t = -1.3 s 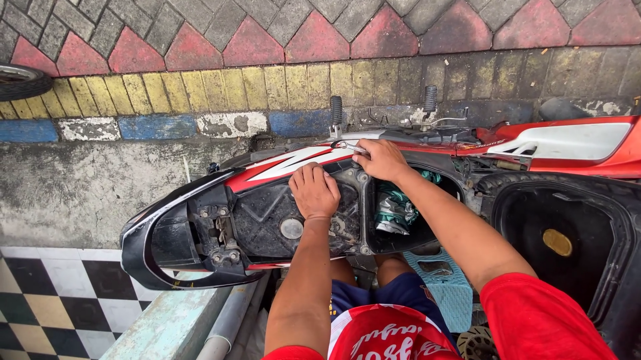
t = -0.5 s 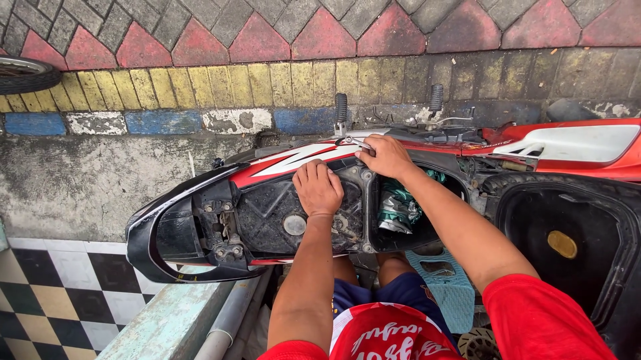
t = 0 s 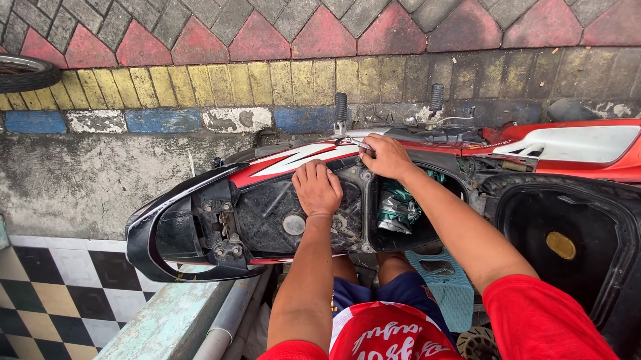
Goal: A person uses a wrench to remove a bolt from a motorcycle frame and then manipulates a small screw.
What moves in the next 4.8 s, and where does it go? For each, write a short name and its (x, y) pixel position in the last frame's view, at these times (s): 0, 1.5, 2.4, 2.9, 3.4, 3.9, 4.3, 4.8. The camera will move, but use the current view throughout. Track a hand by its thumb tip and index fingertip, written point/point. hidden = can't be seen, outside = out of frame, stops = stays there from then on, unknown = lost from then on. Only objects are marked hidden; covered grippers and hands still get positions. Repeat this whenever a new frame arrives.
small steel combination wrench: (363, 145) (367, 138) (417, 283) outside outside outside outside outside
short metal bolt: hidden hidden (332, 189) outside outside hidden hidden hidden
small metal screw: hidden hidden (393, 263) outside outside outside outside outside
left hand: (328, 169)/(326, 174) (325, 171)/(322, 172) (334, 194)/(331, 190) outside outside unknown
right hand: (361, 157)/(366, 154) (363, 145)/(365, 138) (392, 271)/(401, 264) outside outside outside unknown

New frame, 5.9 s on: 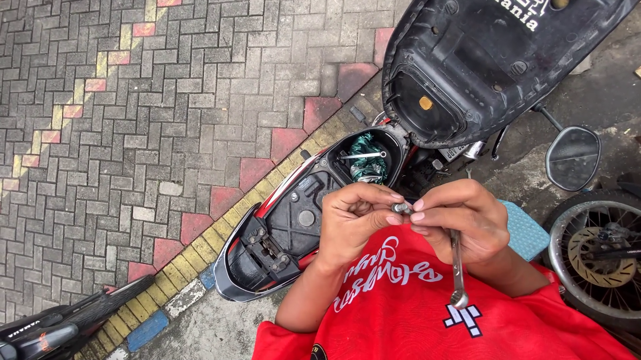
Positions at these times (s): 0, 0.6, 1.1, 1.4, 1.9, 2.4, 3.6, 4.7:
small steel combination wrench: (457, 256) (460, 251) (460, 242) (460, 234) (473, 215) (466, 217) (454, 231) (448, 221)
short metal bolt: (399, 208) (398, 209) (401, 194) (402, 197) (406, 197) (405, 197) (398, 203) (397, 193)
small metal screw: (410, 209) (406, 207) (410, 199) (410, 199) (415, 199) (413, 200) (404, 202) (402, 196)
left hand: (402, 215)/(396, 197) (404, 216)/(396, 203) (401, 200)/(397, 186) (404, 201)/(402, 189) (408, 200)/(406, 190) (408, 200)/(405, 190) (405, 211)/(400, 200) (398, 199)/(400, 182)
right hand: (414, 222)/(412, 215) (409, 218)/(407, 218) (421, 196)/(415, 200) (417, 193)/(410, 197) (420, 188)/(414, 194) (415, 189)/(409, 195) (408, 194)/(405, 203) (403, 192)/(401, 195)

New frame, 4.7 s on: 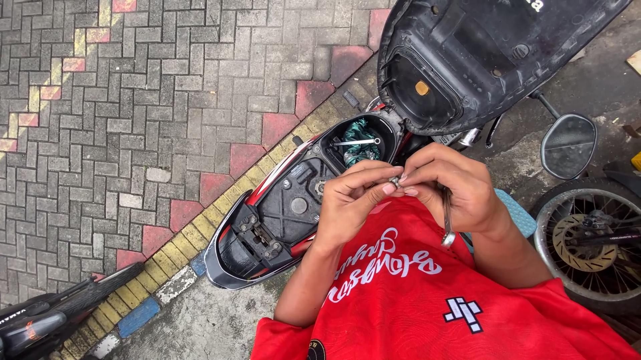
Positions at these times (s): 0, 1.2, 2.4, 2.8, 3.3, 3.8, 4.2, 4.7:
small steel combination wrench: (447, 210) (437, 192) (431, 204) (432, 199) (432, 205) (436, 204) stops
small metal screw: (400, 184) (391, 173) (390, 176) (390, 174) (391, 175) (395, 177) stops
left hand: (395, 187)/(397, 170) (381, 175)/(378, 164) (384, 180)/(377, 178) (384, 180)/(378, 181) (384, 177)/(379, 178) stops
right hand: (401, 180)/(399, 183) (398, 165)/(396, 165) (394, 174)/(392, 179) (393, 170)/(392, 177) (391, 174)/(390, 181) (397, 171)/(396, 178) stops

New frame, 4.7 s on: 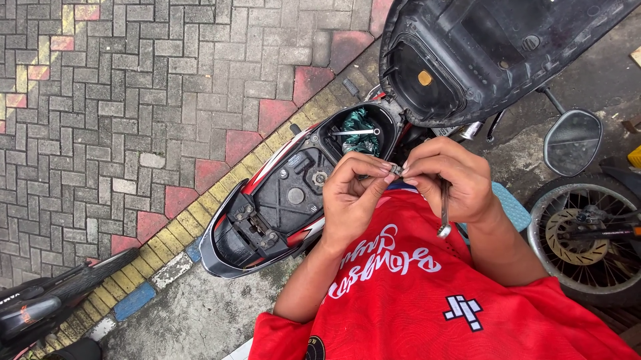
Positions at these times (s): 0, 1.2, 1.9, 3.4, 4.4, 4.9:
small steel combination wrench: (445, 202) (445, 205) (435, 202) (430, 222) stops
short metal bolt: (395, 169) (393, 172) hidden (387, 180) stops
small metal screw: (402, 172) (400, 174) hidden (391, 183) stops
left hand: (390, 174)/(385, 174) (393, 177)/(386, 171) (394, 186)/(389, 186) (383, 182)/(381, 176) stops
right hand: (403, 168)/(403, 173) (403, 171)/(399, 176) (399, 175)/(400, 179) (394, 182)/(392, 189) (396, 177)/(396, 186) (390, 180)/(392, 186)

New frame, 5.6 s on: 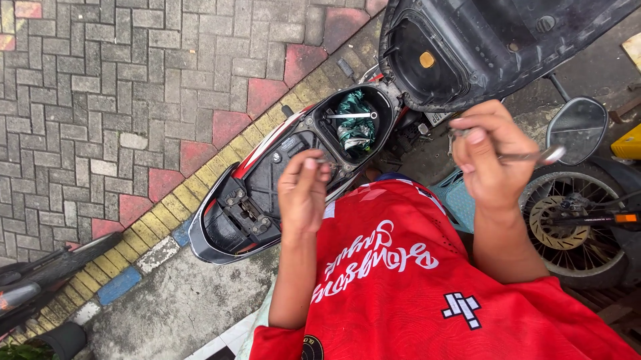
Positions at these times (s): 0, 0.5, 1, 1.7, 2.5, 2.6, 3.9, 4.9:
small steel combination wrench: (517, 157) (437, 140) (475, 160) (457, 190) (444, 214) (435, 216) (374, 185) (383, 185)
short metal bolt: (319, 161) (275, 197) (284, 169) hidden hidden hidden hidden (375, 179)
small metal screw: (458, 132) (401, 142) (461, 168) hidden hidden hidden hidden hidden
left hand: (315, 163)/(317, 154) (274, 199)/(272, 186) (278, 167)/(286, 172) (351, 148)/(364, 160) (430, 203)/(441, 207) (421, 203)/(434, 208) (369, 170)/(377, 174) (373, 177)/(377, 178)
right hand: (472, 130)/(456, 124) (408, 136)/(402, 141) (467, 166)/(474, 171) (469, 172)/(471, 169) (453, 221)/(451, 211) (446, 225)/(441, 214) (459, 167)/(455, 160) (452, 152)/(445, 145)

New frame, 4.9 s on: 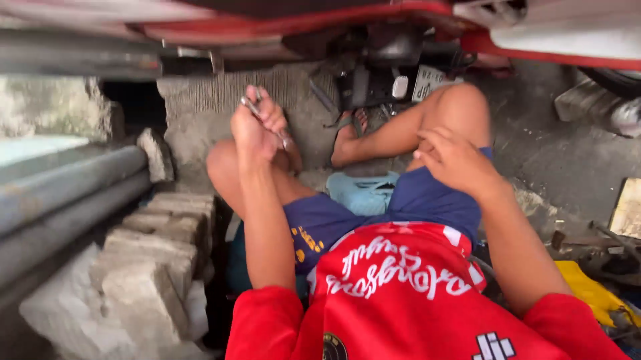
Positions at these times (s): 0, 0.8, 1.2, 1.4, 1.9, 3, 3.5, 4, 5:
small steel combination wrench: (264, 120) (261, 124) (257, 131) (262, 132) (252, 132) (214, 120) (220, 104) (229, 108) (233, 94)
short metal bolt: (258, 95) (252, 99) (245, 107) (245, 108) (244, 109) (211, 102) (219, 86) (229, 91) (231, 78)
left hand: (255, 89)/(263, 97) (247, 93)/(257, 102) (240, 101)/(250, 108) (247, 108)/(253, 111) (238, 102)/(251, 111) (206, 100)/(219, 107) (210, 83)/(231, 91) (221, 87)/(241, 90) (224, 75)/(241, 78)
right hand: (419, 154)/(417, 134) (463, 239)/(462, 217) (479, 262)/(478, 239) (479, 266)/(476, 244) (443, 219)/(439, 195) (337, 123)/(330, 109) (356, 129)/(347, 122) (366, 135)/(366, 118) (373, 123)/(364, 112)

